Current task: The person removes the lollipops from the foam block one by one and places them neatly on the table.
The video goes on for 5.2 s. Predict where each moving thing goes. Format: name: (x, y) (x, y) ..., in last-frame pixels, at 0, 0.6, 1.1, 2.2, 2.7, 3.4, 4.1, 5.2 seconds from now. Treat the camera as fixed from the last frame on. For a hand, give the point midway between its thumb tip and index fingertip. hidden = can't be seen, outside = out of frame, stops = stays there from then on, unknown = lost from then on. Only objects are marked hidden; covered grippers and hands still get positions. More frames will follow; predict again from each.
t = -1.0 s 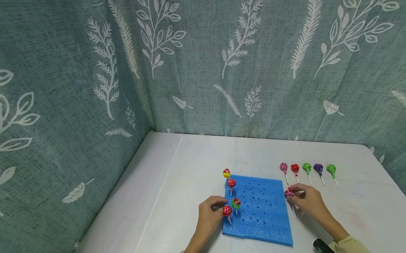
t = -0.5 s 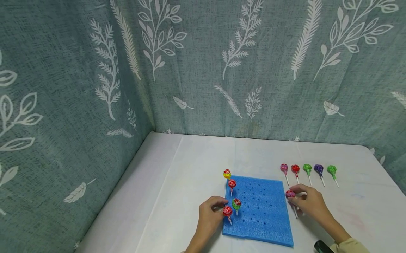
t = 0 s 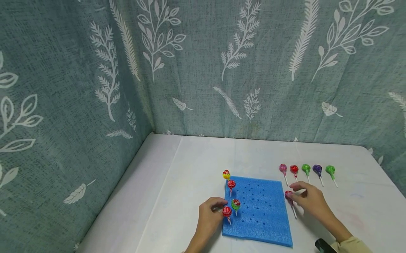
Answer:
green and red lollipop: (236, 206) (236, 206) (236, 206) (236, 206) (234, 207) (234, 208) (241, 200) (259, 194)
right hand: (283, 190) (270, 186) (254, 190) (229, 202) (226, 205) (226, 205) (232, 196) (251, 192)

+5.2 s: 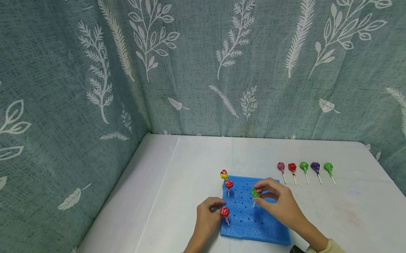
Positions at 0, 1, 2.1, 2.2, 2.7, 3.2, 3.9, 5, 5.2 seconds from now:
green and red lollipop: (256, 194) (275, 191) (291, 190) (292, 190) (297, 191) (300, 194) stops
right hand: (248, 192) (267, 187) (281, 186) (282, 185) (287, 186) (289, 187) (292, 192) stops

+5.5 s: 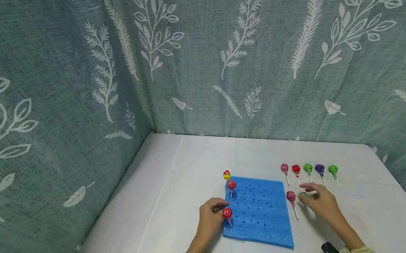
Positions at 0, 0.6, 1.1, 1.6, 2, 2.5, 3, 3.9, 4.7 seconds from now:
right hand: (293, 190) (283, 186) (271, 185) (260, 186) (251, 186) (241, 186) (233, 185) (222, 189) (226, 185)

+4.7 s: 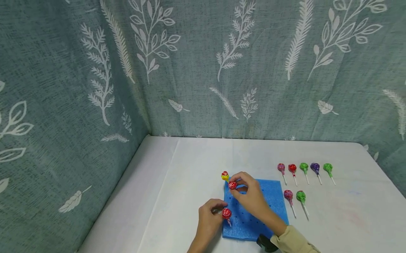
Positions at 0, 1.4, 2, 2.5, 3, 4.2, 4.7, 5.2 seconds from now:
red lollipop: (233, 186) (276, 180) (290, 180) (299, 181) (305, 183) (312, 189) (314, 192) (315, 194)
right hand: (224, 185) (267, 178) (280, 177) (289, 178) (294, 180) (302, 185) (303, 189) (305, 192)

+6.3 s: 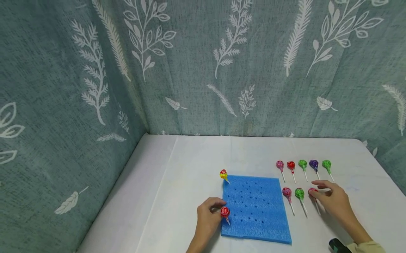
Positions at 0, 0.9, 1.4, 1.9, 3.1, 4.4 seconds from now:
yellow and red lollipop: (224, 175) (224, 175) (224, 175) (224, 175) (224, 177) (243, 170)
right hand: (305, 186) (278, 178) (257, 176) (237, 174) (217, 176) (235, 170)

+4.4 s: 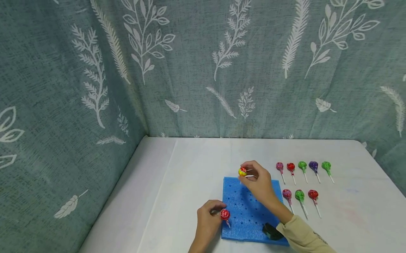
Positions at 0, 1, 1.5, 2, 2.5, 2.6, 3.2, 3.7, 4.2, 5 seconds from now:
yellow and red lollipop: (242, 172) (275, 173) (289, 173) (301, 172) (311, 172) (314, 173) (321, 175) (327, 180) (328, 184) (328, 190)
right hand: (234, 171) (266, 170) (280, 170) (293, 169) (302, 168) (304, 169) (312, 171) (317, 175) (318, 179) (319, 187)

